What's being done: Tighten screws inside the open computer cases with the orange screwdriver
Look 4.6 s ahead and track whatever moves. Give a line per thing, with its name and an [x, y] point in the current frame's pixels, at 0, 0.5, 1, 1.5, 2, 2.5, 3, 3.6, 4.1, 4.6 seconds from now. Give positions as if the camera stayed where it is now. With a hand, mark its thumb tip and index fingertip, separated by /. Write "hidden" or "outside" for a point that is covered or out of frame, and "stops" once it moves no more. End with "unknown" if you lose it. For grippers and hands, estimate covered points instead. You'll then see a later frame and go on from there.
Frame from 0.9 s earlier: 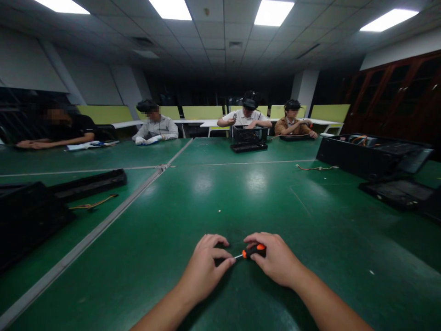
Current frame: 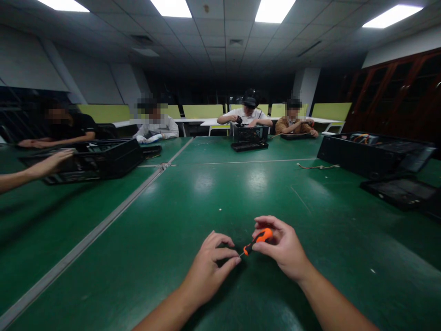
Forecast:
orange and black screwdriver: [255, 242] [251, 238] [248, 246] [248, 251] [251, 251] [252, 257] stops
left hand: [238, 260]/[242, 261] [231, 249]/[234, 252] [227, 247]/[230, 249] [231, 251]/[232, 253] [233, 255]/[235, 257] [233, 257]/[236, 260] [234, 259]/[236, 261] [236, 261]/[238, 264] stops
right hand: [253, 246]/[255, 224] [257, 230]/[254, 223] [247, 256]/[244, 243] [248, 257]/[242, 253] [252, 257]/[250, 254] [253, 264]/[252, 262] stops

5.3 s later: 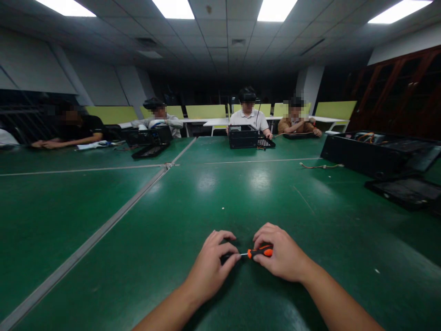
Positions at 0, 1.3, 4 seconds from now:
orange and black screwdriver: [256, 253] [255, 254] outside
left hand: [237, 257]/[240, 259] [237, 253]/[239, 254] [284, 205]/[277, 192]
right hand: [257, 258]/[256, 257] [255, 265]/[253, 258] outside/[389, 326]

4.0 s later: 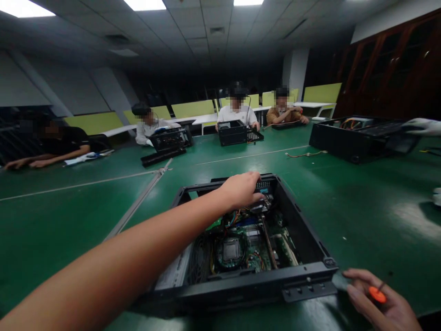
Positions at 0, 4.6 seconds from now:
orange and black screwdriver: [377, 293] [206, 263]
black computer case with green motherboard: [234, 244] [202, 236]
left hand: [263, 197]/[258, 187] [158, 239]/[174, 243]
right hand: [348, 291]/[345, 278] [217, 255]/[204, 270]

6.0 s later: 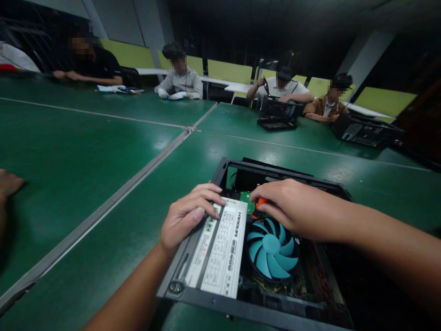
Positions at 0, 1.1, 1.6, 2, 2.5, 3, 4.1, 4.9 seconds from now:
orange and black screwdriver: [261, 203] outside outside [345, 280] [341, 243] [319, 239] [290, 230] [290, 229]
black computer case with green motherboard: [265, 244] [353, 303] [267, 306] [77, 200] [66, 179] stops
teal CPU cooler fan: [271, 246] [292, 249] [262, 202] hidden hidden hidden hidden hidden
left hand: [205, 213]/[219, 223] [319, 283]/[288, 274] [287, 197]/[264, 202] [200, 189]/[188, 173] [200, 179]/[193, 167] [260, 231]/[260, 228] [258, 229]/[257, 230] [257, 228]/[252, 238]
right hand: [261, 208]/[253, 210] [415, 275]/[370, 239] outside/[320, 246] unknown

